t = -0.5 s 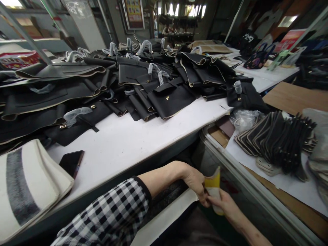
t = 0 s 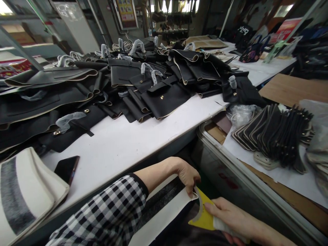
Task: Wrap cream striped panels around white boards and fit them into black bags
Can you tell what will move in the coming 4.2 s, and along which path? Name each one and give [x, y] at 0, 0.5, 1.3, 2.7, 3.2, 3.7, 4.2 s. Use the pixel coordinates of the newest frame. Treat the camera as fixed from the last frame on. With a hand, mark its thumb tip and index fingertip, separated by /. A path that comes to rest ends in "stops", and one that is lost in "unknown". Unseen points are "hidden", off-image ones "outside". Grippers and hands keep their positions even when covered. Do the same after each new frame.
yellow plastic scraper: [211, 218] [204, 217] [185, 221] hidden hidden hidden [189, 161]
black bag with cream striped panel: [159, 207] [156, 206] [156, 220] [153, 208] [154, 202] [155, 202] [157, 201]
left hand: [191, 199]/[199, 188] [190, 195]/[202, 187] [195, 207]/[195, 194] [171, 167]/[174, 173] [171, 165]/[174, 159] [172, 166]/[176, 162] [173, 171]/[170, 155]
right hand: [203, 204]/[206, 225] [196, 200]/[197, 222] [184, 195]/[182, 233] unknown

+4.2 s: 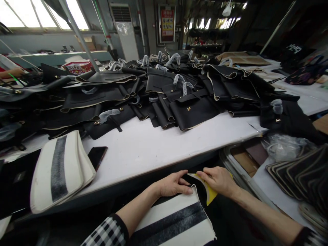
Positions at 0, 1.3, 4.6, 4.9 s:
yellow plastic scraper: [211, 187] [202, 193] [107, 212] [109, 213]
black bag with cream striped panel: [169, 221] [178, 220] [132, 236] outside
left hand: [193, 193]/[188, 172] [195, 190]/[194, 193] [86, 225]/[104, 216] [97, 243]/[98, 240]
right hand: [197, 173]/[207, 183] [188, 177]/[195, 184] [75, 237]/[101, 218] [76, 237]/[103, 217]

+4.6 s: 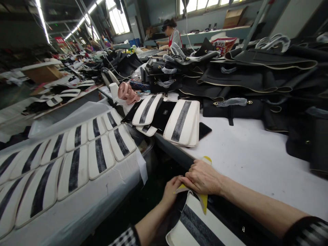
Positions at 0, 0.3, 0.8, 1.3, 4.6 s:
yellow plastic scraper: [201, 187] [202, 189] [207, 199] [221, 219] outside
black bag with cream striped panel: [208, 230] [209, 234] [214, 242] outside outside
left hand: [182, 175]/[187, 179] [193, 203]/[191, 200] [193, 200]/[188, 211] [196, 193]/[200, 192] [195, 206]/[203, 198]
right hand: [181, 179]/[191, 182] [182, 180]/[192, 184] [185, 184]/[197, 191] [198, 194]/[209, 206] [170, 245]/[154, 244]

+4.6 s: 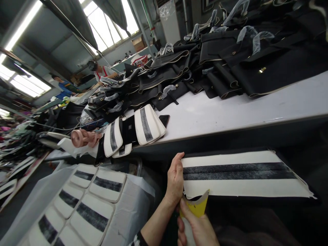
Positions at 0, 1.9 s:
left hand: [179, 161]/[184, 154] [183, 173]/[174, 159]

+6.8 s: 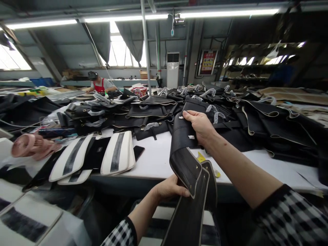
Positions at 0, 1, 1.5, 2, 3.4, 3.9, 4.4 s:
black studded base panel: [184, 147] [194, 183] [200, 204] [173, 245] [174, 229] [173, 222] [173, 228]
base panel with gray glued underside: [190, 215] [163, 159] stops
left hand: [191, 199]/[197, 184] [164, 145]/[158, 137] [156, 182]/[161, 180] [136, 214]/[137, 218] [136, 203]/[137, 200] [135, 202]/[137, 199] [139, 206]/[136, 202]

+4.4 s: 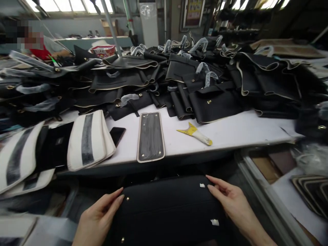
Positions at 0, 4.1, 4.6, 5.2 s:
left hand: [125, 199]/[123, 191] [118, 240]/[119, 222] [152, 231]/[151, 203] [151, 222]/[151, 197]
right hand: [208, 185]/[205, 177] [218, 216]/[215, 196] [191, 220]/[200, 194] [188, 215]/[193, 187]

